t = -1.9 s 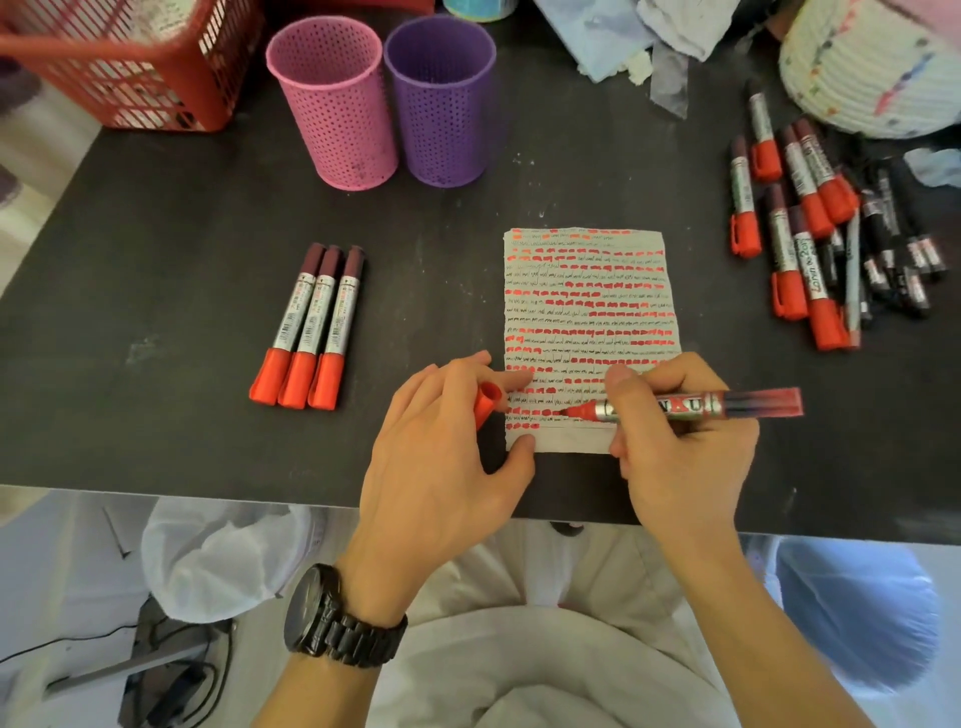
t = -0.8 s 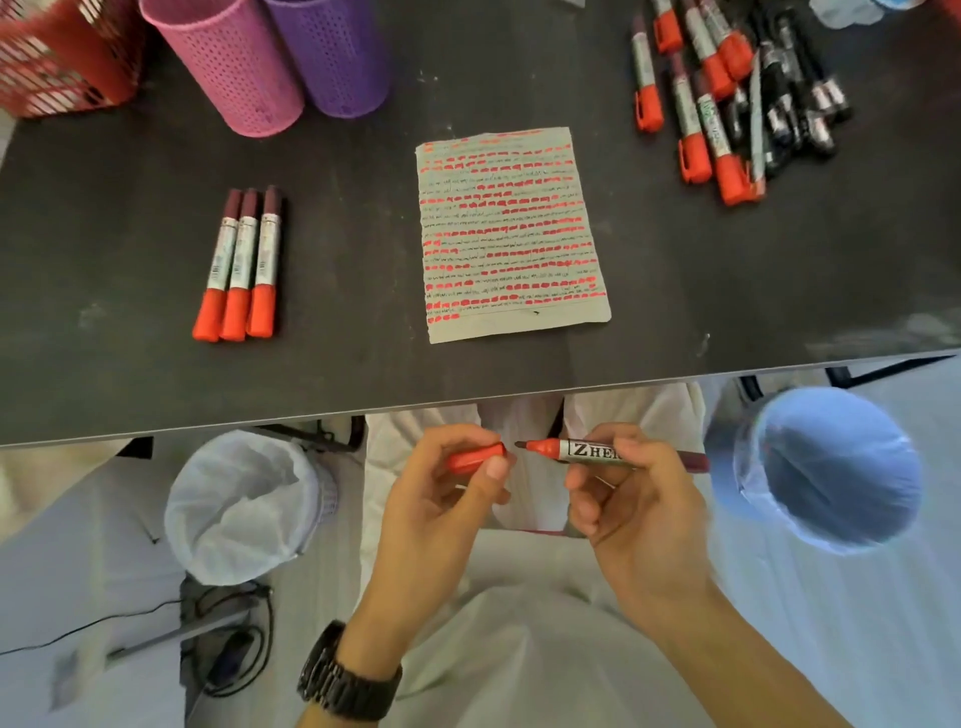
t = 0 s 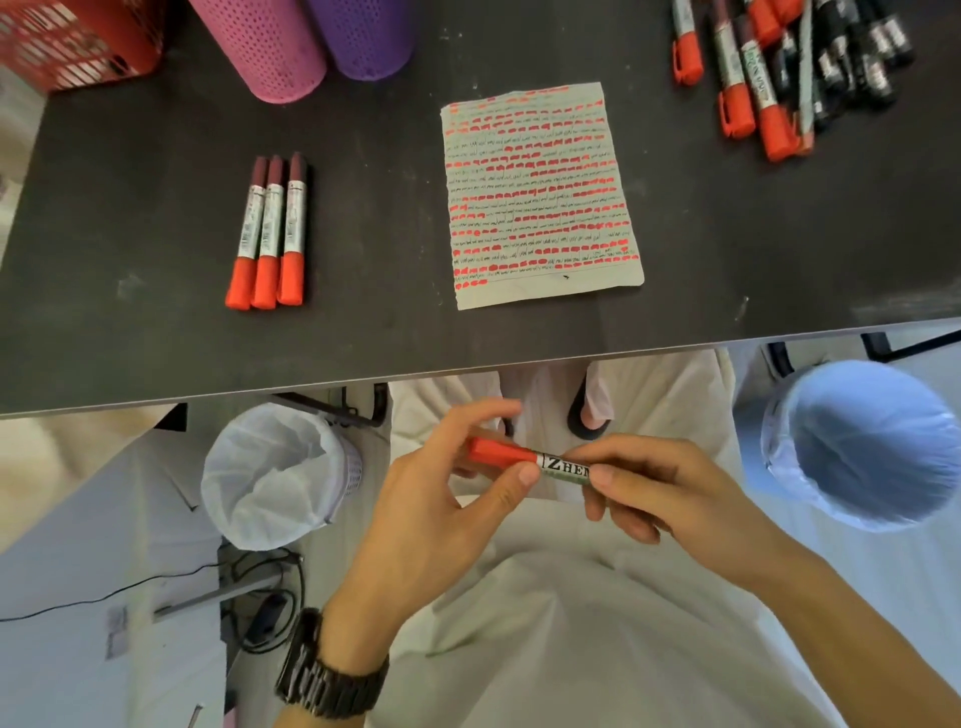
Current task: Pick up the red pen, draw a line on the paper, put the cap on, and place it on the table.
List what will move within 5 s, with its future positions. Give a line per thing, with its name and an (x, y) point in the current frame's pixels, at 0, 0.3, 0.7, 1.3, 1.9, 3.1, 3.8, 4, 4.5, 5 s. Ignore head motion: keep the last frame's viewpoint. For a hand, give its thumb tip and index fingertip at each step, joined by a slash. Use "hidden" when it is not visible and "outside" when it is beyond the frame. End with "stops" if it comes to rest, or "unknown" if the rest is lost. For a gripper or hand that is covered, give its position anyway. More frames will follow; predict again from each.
red marker pen: (568, 468) (499, 474) (510, 482) (529, 433) (374, 351) (230, 234) stops
red marker pen: (683, 26) (683, 26) (683, 26) (683, 26) (683, 26) (683, 26) (683, 26) (683, 26) (683, 26) (682, 3)
red marker cap: (495, 453) (438, 429) (457, 426) (488, 422) (301, 382) (225, 289) stops
red marker cap: (686, 60) (686, 60) (686, 60) (686, 60) (686, 60) (686, 60) (686, 60) (686, 60) (686, 60) (674, 110)
left hand: (537, 465)/(523, 409) (358, 318)/(428, 333) (436, 329)/(408, 414) (472, 391)/(499, 408) (299, 388)/(294, 366) (185, 273)/(204, 269) (318, 214)/(320, 168) (468, 211)/(474, 156) (486, 226)/(486, 175) (485, 223)/(484, 171)
right hand: (590, 466)/(554, 459) (520, 478)/(472, 491) (520, 481)/(543, 506) (549, 427)/(553, 447) (549, 323)/(542, 305) (587, 295)/(620, 243) (587, 294)/(611, 255) (585, 290)/(607, 255) (638, 200)/(638, 170) (660, 36)/(672, 40)

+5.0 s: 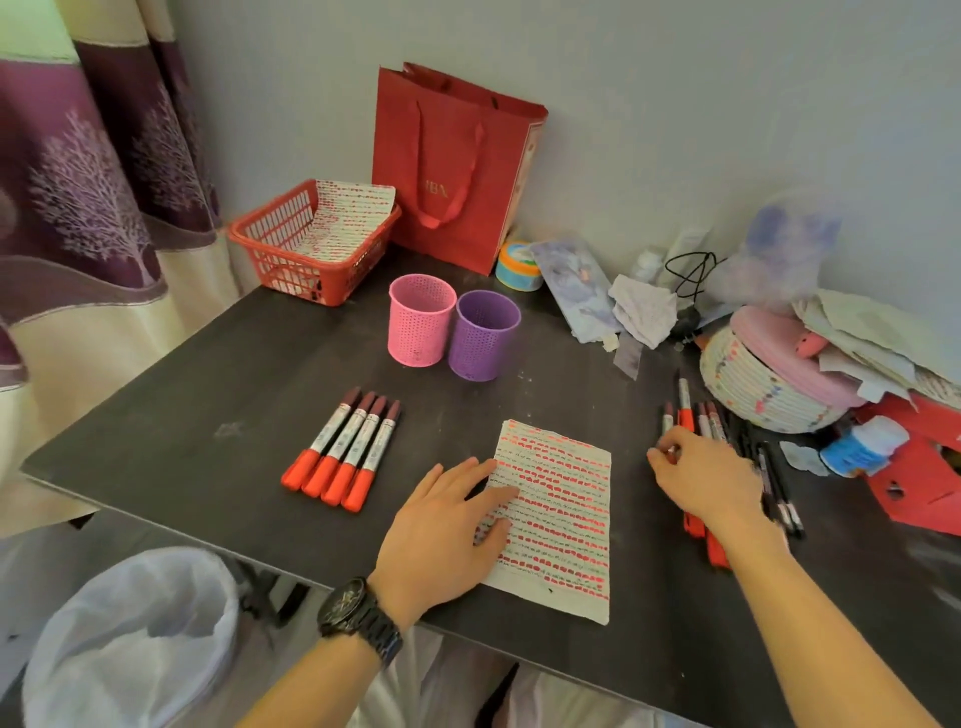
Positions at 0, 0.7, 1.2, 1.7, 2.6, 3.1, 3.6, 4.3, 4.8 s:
red marker pen: (667, 431) (694, 564) outside outside outside (673, 631) (589, 551) (578, 566) (578, 565)
red marker cap: (652, 504) (624, 576) outside outside outside (428, 516) (471, 529) stops
left hand: (508, 516)/(519, 477) (507, 510)/(522, 488) (520, 723)/outside outside (442, 720)/outside (468, 509)/(442, 535) (503, 582)/(479, 538) (504, 582)/(484, 532) (503, 581)/(486, 527)
right hand: (651, 446)/(658, 449) (646, 567)/(649, 558) outside (571, 714)/outside (793, 705)/outside (761, 619)/(666, 607) (549, 508)/(558, 542) (535, 539)/(539, 563) (537, 540)/(541, 564)

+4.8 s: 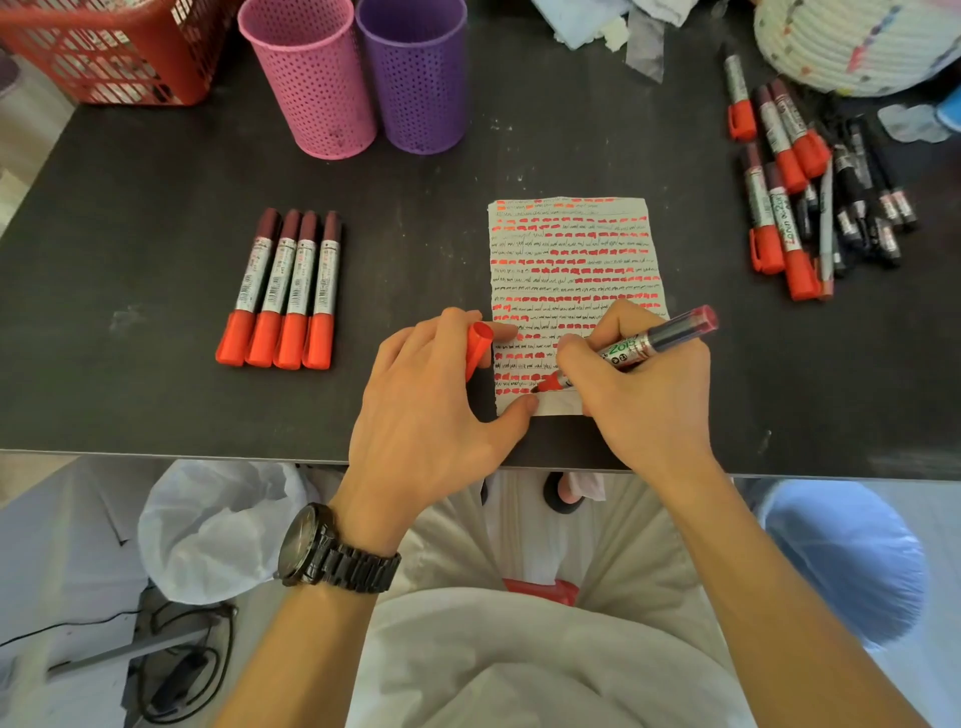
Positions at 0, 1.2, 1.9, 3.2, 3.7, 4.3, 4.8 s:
red marker pen: (628, 351) (684, 350) (636, 602) (599, 581) (563, 575) (453, 584) (427, 620)
red marker cap: (476, 347) (475, 358) (446, 595) (532, 587) (495, 589) (369, 558) (385, 597)
left hand: (534, 395)/(497, 339) (529, 390)/(509, 328) (456, 589)/(451, 571) (555, 595)/(557, 557) (528, 592)/(531, 565) (266, 474)/(315, 524) (311, 469)/(293, 567)
right hand: (567, 335)/(579, 363) (622, 287)/(632, 326) (632, 578)/(621, 607) (609, 533)/(587, 577) (587, 570)/(585, 543) (484, 621)/(456, 594) (463, 631)/(448, 651)

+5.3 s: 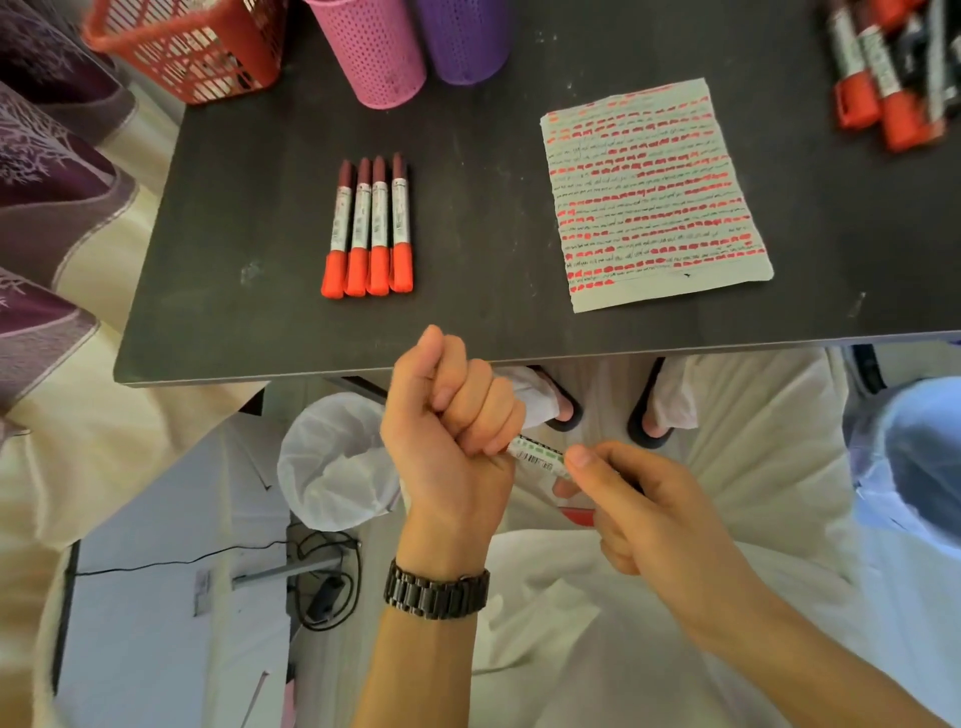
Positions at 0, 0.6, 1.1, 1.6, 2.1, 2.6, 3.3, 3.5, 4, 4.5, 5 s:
red marker pen: (538, 455) (554, 416) (493, 345) (443, 305) (489, 294) (471, 329) (304, 221) (320, 215) stops
red marker pen: (401, 221) (401, 221) (401, 221) (401, 221) (401, 221) (401, 221) (401, 221) (401, 221) (401, 221) (401, 221) (385, 186)
red marker cap: (493, 440) (504, 420) (452, 358) (402, 322) hidden hidden hidden hidden hidden hidden (306, 270)
left hand: (443, 334)/(436, 409) (502, 420)/(506, 405) (441, 351)/(450, 340) (394, 310)/(402, 306) (446, 275)/(437, 326) (450, 300)/(436, 374) (287, 228)/(289, 238) (301, 223)/(301, 233) (380, 206)/(318, 168) (390, 220)/(352, 166) (446, 199)/(403, 116)
right hand: (570, 444)/(558, 495) (566, 423)/(572, 425) (517, 334)/(510, 334) (462, 284)/(452, 291) (499, 275)/(486, 290) (490, 310)/(475, 312) (620, 245)/(658, 191) (620, 252)/(659, 207) (630, 233)/(655, 194) (621, 243)/(637, 182) (626, 236)/(635, 184)

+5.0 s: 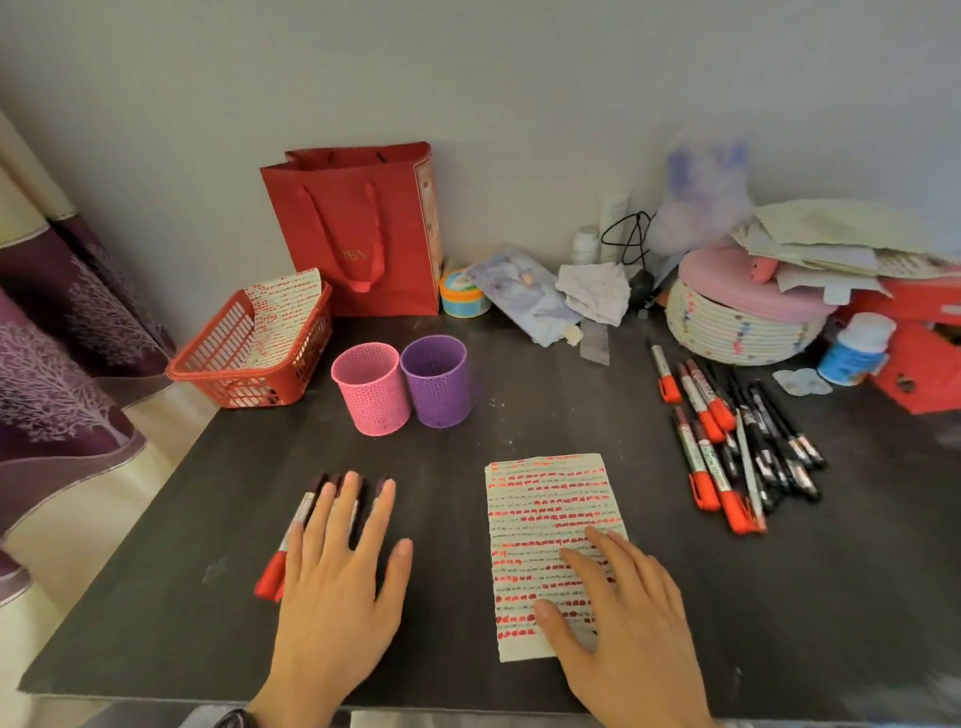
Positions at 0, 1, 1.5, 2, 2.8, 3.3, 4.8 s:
red marker pen: (718, 474) (718, 474) (718, 474) (696, 545) outside outside (618, 598)
red marker pen: (356, 518) (367, 537) stops
red marker cap: (736, 513) (736, 513) hidden hidden outside hidden outside
left hand: (401, 539)/(381, 472) (472, 542)/(453, 482) (483, 551)/(460, 487) (493, 562)/(485, 498) (499, 641)/(516, 620) outside (568, 702)/(560, 649)
right hand: (536, 599)/(554, 531) (541, 594)/(555, 535) (672, 465)/(692, 438) (677, 462)/(703, 466) outside/(599, 724) (641, 718)/outside (577, 566)/(578, 581)

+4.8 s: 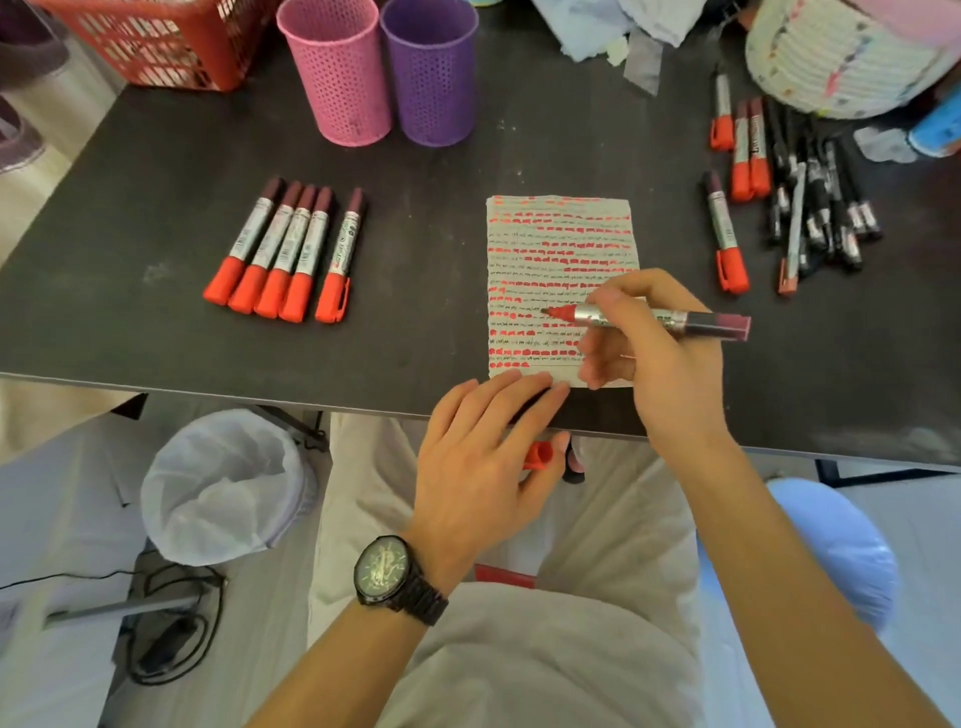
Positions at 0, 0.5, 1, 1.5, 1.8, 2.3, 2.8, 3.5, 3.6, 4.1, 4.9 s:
red marker pen: (646, 318) (621, 330) (611, 328) (611, 326) (615, 327) (617, 328) (664, 337) (672, 548) (662, 538) (604, 524) (548, 534)
red marker cap: (538, 455) (536, 454) (536, 452) (536, 452) (536, 451) (537, 452) (530, 457) (510, 534) (509, 529) (477, 502) (490, 518)
left hand: (555, 421)/(554, 379) (556, 413)/(555, 375) (555, 411)/(554, 372) (555, 411)/(554, 373) (556, 411)/(555, 373) (555, 413)/(556, 375) (557, 426)/(557, 382) (548, 533)/(524, 520) (533, 528)/(517, 519) (500, 515)/(501, 491) (510, 531)/(522, 496)
right hand: (598, 290)/(596, 306) (569, 318)/(584, 348) (562, 317)/(573, 346) (560, 318)/(575, 344) (566, 318)/(576, 345) (565, 320)/(575, 345) (627, 299)/(620, 293) (661, 514)/(655, 535) (647, 501)/(636, 522) (604, 514)/(590, 511) (570, 511)/(582, 572)

